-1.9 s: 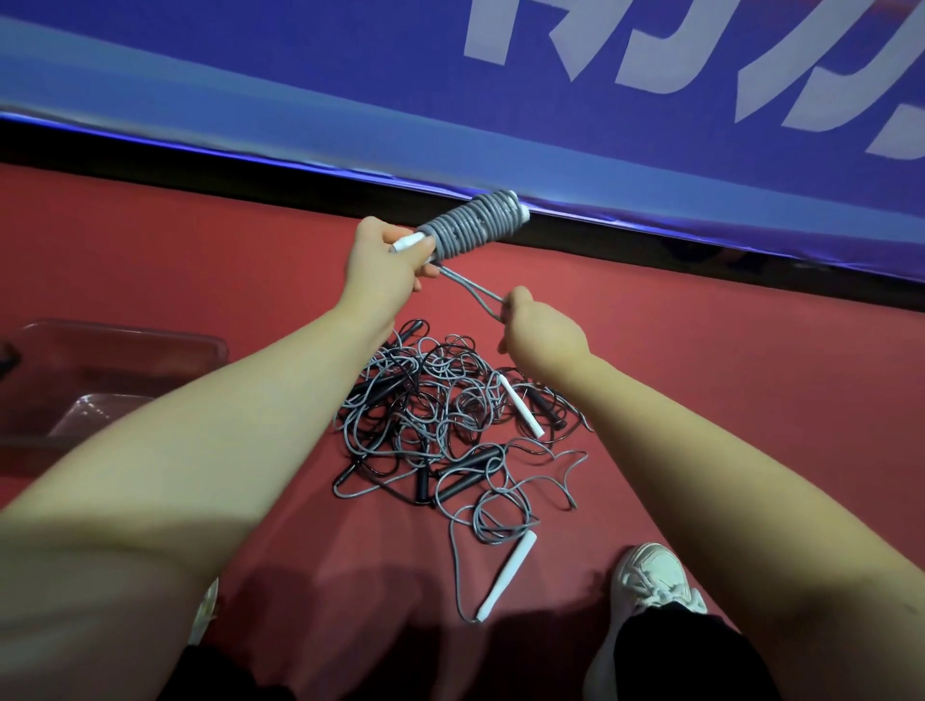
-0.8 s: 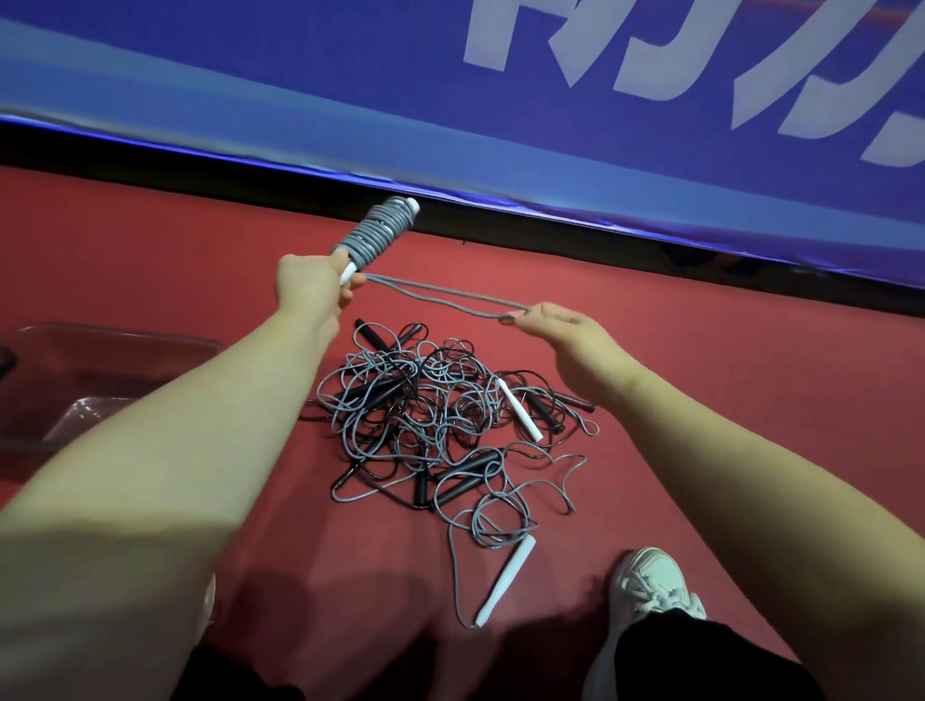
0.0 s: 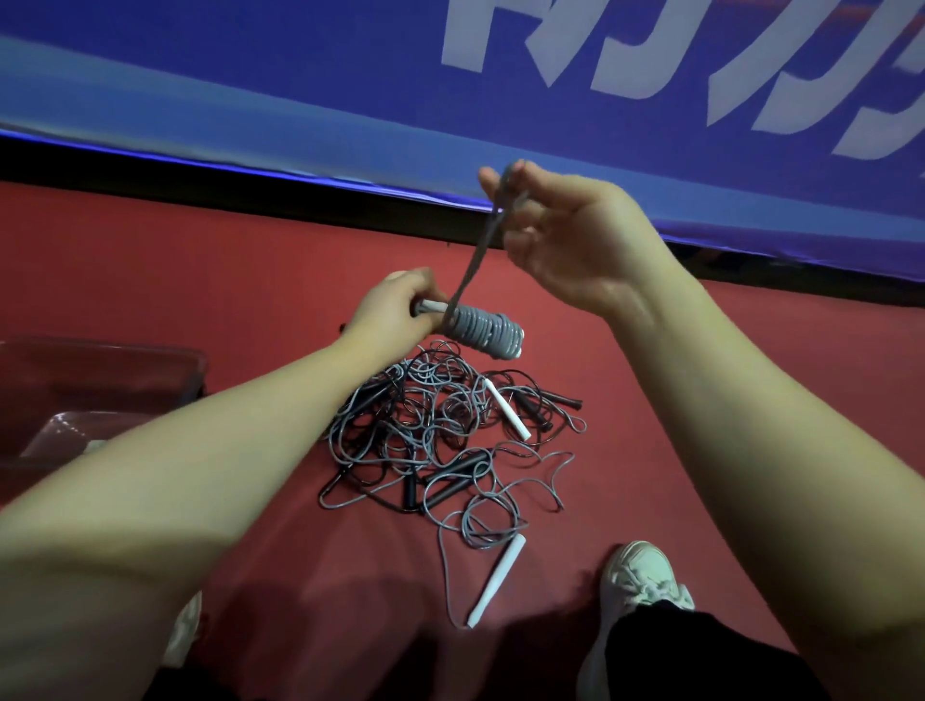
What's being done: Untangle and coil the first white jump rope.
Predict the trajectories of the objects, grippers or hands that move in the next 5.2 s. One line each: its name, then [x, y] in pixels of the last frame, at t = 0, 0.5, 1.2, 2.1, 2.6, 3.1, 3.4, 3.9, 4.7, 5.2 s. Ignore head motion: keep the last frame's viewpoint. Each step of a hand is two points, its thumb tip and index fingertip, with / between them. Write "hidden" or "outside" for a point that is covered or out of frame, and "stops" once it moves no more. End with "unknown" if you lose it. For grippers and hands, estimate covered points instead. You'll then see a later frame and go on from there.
gray jump rope with white handles: [476, 328] [537, 356] [515, 258] [507, 225] [471, 242] [472, 274] [492, 329] [452, 316] [453, 284] [463, 294]
left hand: [437, 316]/[438, 305] [490, 312]/[506, 304] [457, 258]/[471, 229] [449, 238]/[456, 245] [417, 247]/[418, 258] [432, 270]/[420, 259] [461, 291]/[465, 274] [470, 280]/[461, 230] [466, 267]/[464, 205] [475, 279]/[483, 229]
right hand: [512, 172]/[517, 176] [591, 248]/[595, 243] [482, 352]/[471, 360] [428, 301]/[436, 283] [483, 305]/[461, 311] [439, 311]/[457, 308] [451, 299]/[471, 281] [469, 257]/[490, 268] [475, 211]/[494, 210] [522, 195]/[504, 182]

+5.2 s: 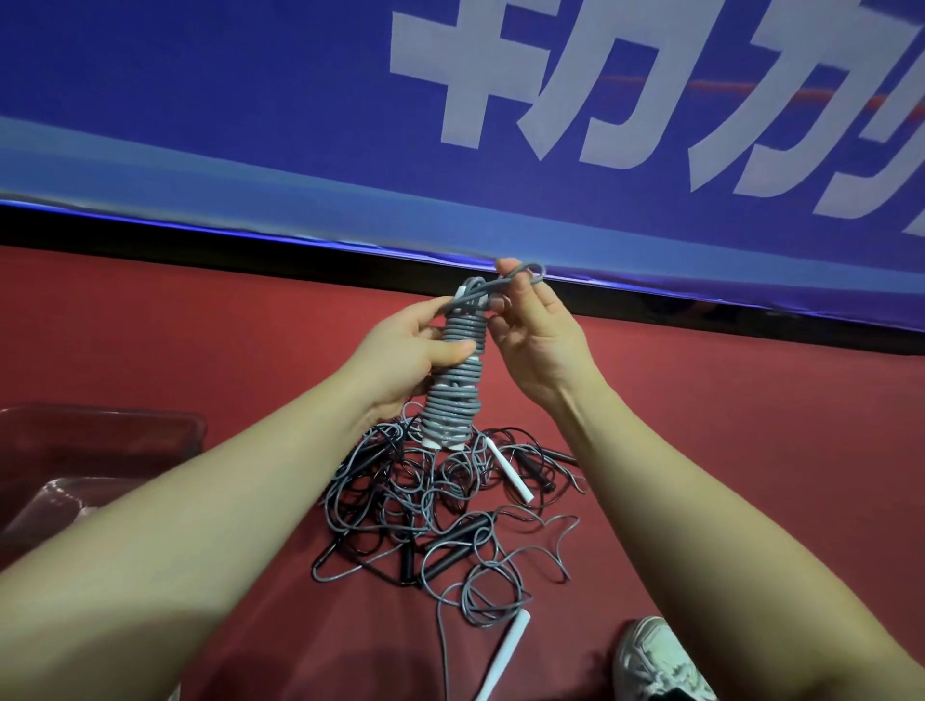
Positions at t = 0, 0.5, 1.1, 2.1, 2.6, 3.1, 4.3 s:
gray jump rope with white handles: [458, 367] [447, 356] [453, 360] [464, 387] [460, 368] [468, 378] [461, 403]
left hand: [470, 352]/[478, 304] [466, 342]/[456, 280] [465, 340]/[449, 267] [475, 367]/[470, 304] [468, 348]/[456, 284] [475, 359]/[460, 302] [477, 380]/[483, 322]
right hand: [512, 277]/[496, 265] [479, 282]/[467, 264] [495, 299]/[484, 273] [498, 313]/[487, 300] [498, 278]/[483, 271] [478, 299]/[476, 295] [495, 341]/[515, 325]

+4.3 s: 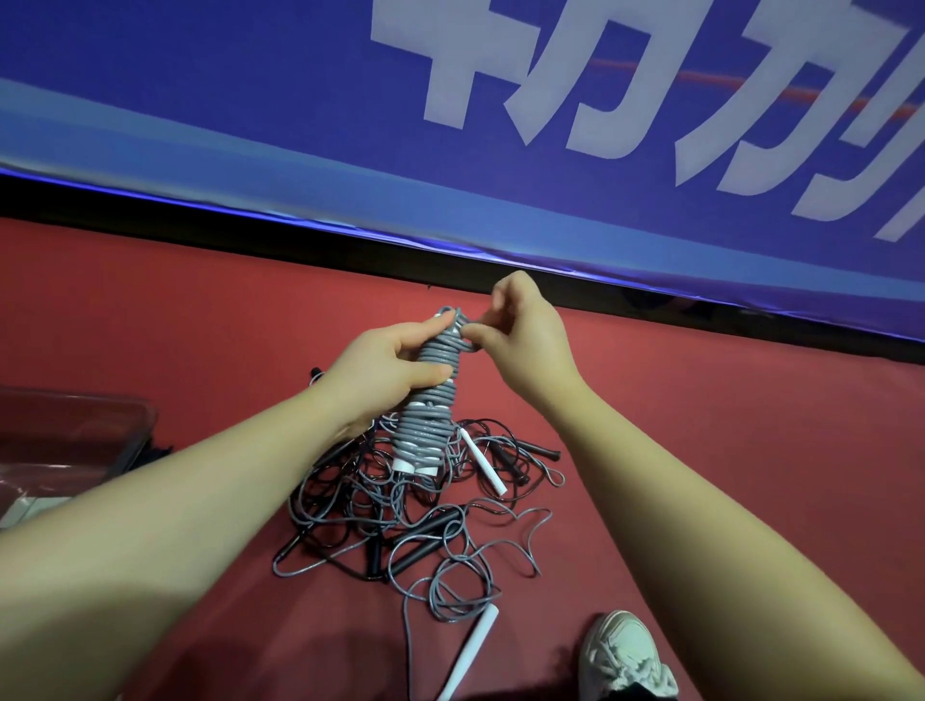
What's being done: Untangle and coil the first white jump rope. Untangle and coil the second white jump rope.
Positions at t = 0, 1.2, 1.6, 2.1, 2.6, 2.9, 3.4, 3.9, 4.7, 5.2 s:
gray jump rope with white handles: [431, 395] [411, 380] [398, 390] [412, 399] [549, 453] [674, 502] [669, 615] [660, 654] [661, 674] [661, 674]
gray jump rope with white handles: [462, 581] [462, 581] [462, 581] [462, 581] [462, 581] [462, 581] [462, 581] [462, 581] [494, 540] [565, 513]
left hand: [448, 371]/[457, 309] [429, 356]/[439, 323] [435, 365]/[436, 311] [439, 376]/[437, 343] [531, 391]/[528, 374] [626, 443]/[625, 430] [647, 595]/[644, 596] [600, 599]/[608, 602] [484, 484]/[479, 469] [559, 275]/[567, 311]
right hand: [469, 329]/[490, 313] [460, 310]/[479, 249] [463, 322]/[462, 294] [490, 281]/[497, 291] [561, 433]/[558, 401] [621, 485]/[630, 450] [657, 637]/[659, 614] [649, 626]/[663, 609] [529, 413]/[516, 421] [562, 389]/[570, 368]

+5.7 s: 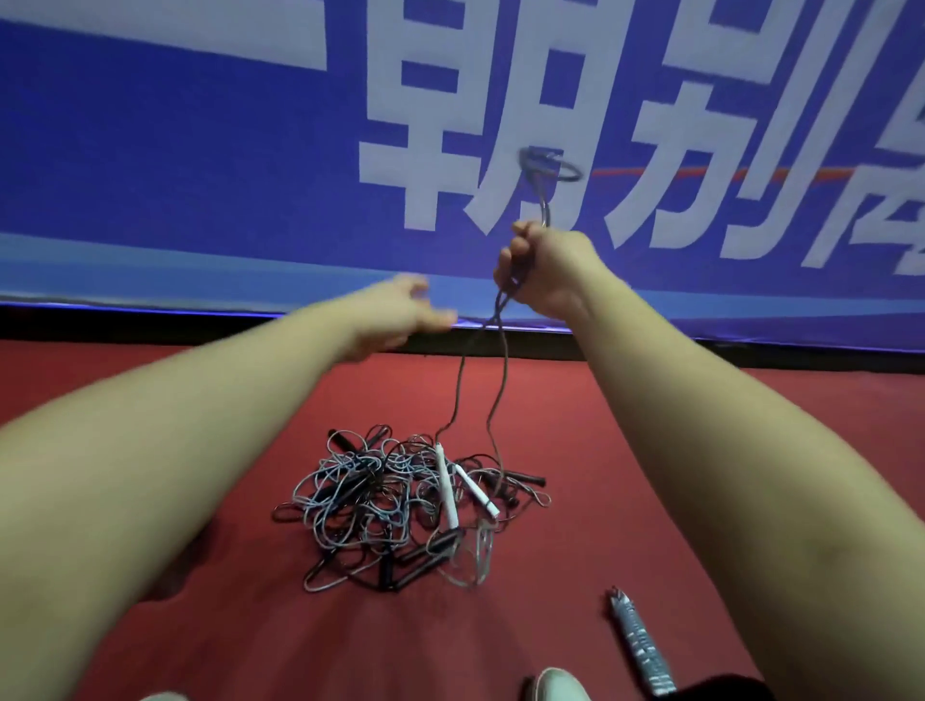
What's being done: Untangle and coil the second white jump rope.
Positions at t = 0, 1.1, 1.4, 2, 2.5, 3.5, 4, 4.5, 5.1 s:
gray jump rope with white handles: [473, 448] [411, 406] [412, 379] [427, 379] [382, 384] [368, 422] [361, 458] [366, 459] [398, 340]
left hand: [458, 313]/[432, 285] [397, 329]/[405, 335] [345, 346]/[358, 361] [431, 409]/[437, 410] [393, 392]/[393, 385] [377, 416]/[381, 431] [380, 453]/[383, 461] [374, 453]/[382, 452] [408, 355]/[405, 353]
right hand: [520, 233]/[513, 230] [398, 432]/[393, 441] [414, 394]/[413, 417] [419, 350]/[406, 368] [420, 402]/[420, 402] [489, 491]/[494, 493] [444, 488]/[444, 490] [442, 480]/[444, 487] [465, 267]/[450, 270]

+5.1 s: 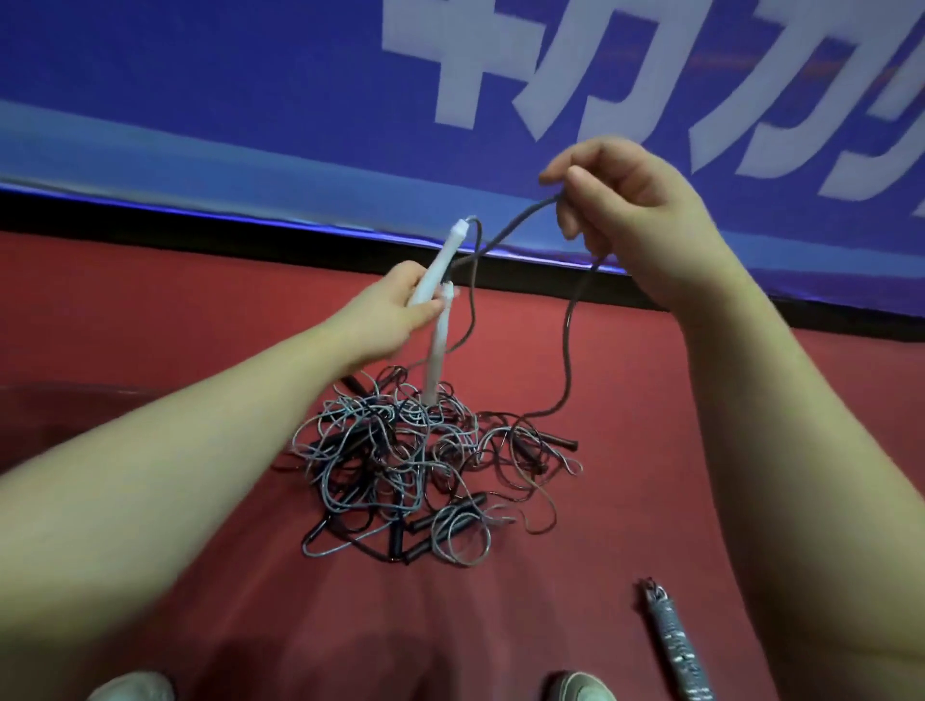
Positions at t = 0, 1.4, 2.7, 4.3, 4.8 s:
gray jump rope with white handles: [445, 289] [452, 382] [440, 339] [387, 390] [380, 418]
left hand: [445, 300]/[440, 296] [461, 372]/[469, 376] [440, 326]/[447, 329] unknown
right hand: [566, 169]/[542, 173] [508, 336]/[484, 328] [454, 328]/[449, 344] [433, 369]/[430, 363] [424, 364]/[413, 361]

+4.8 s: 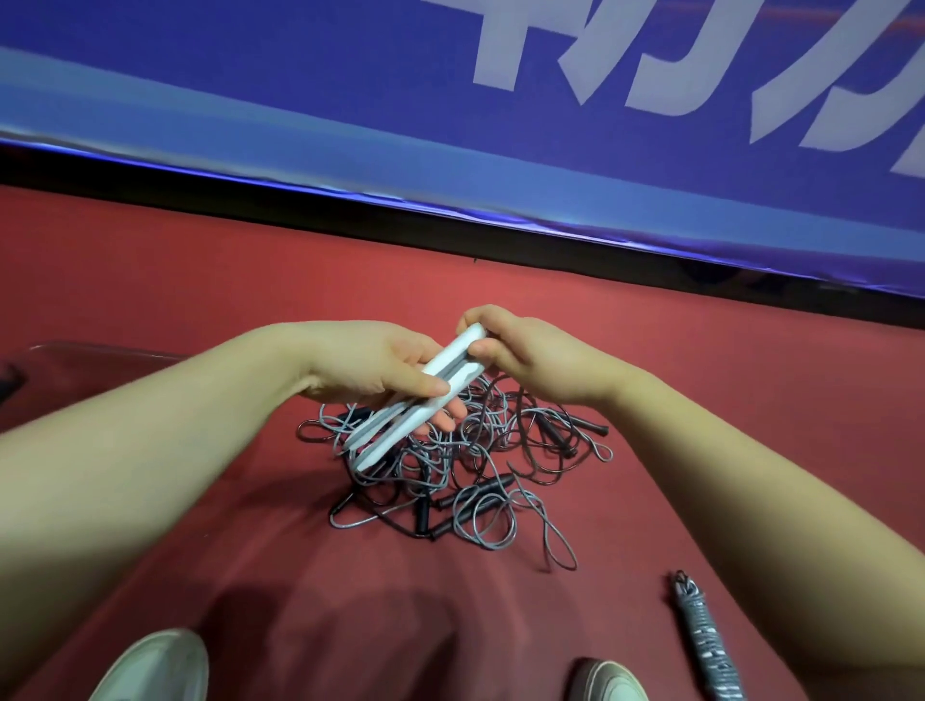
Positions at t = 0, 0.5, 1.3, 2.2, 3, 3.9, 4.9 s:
gray jump rope with white handles: [421, 397] [416, 400] [420, 363] [466, 411] [429, 291] [487, 400] [458, 298]
left hand: [447, 391]/[453, 390] [438, 408]/[441, 408] [435, 364]/[445, 358] [453, 430]/[450, 413] [441, 298]/[448, 294] [468, 410]/[462, 396] [473, 304]/[489, 280]
right hand: [468, 342]/[455, 339] [486, 365]/[462, 322] [503, 326]/[498, 358] [492, 351]/[490, 343] [499, 323]/[478, 332] [490, 364]/[500, 341] [501, 311]/[487, 337]

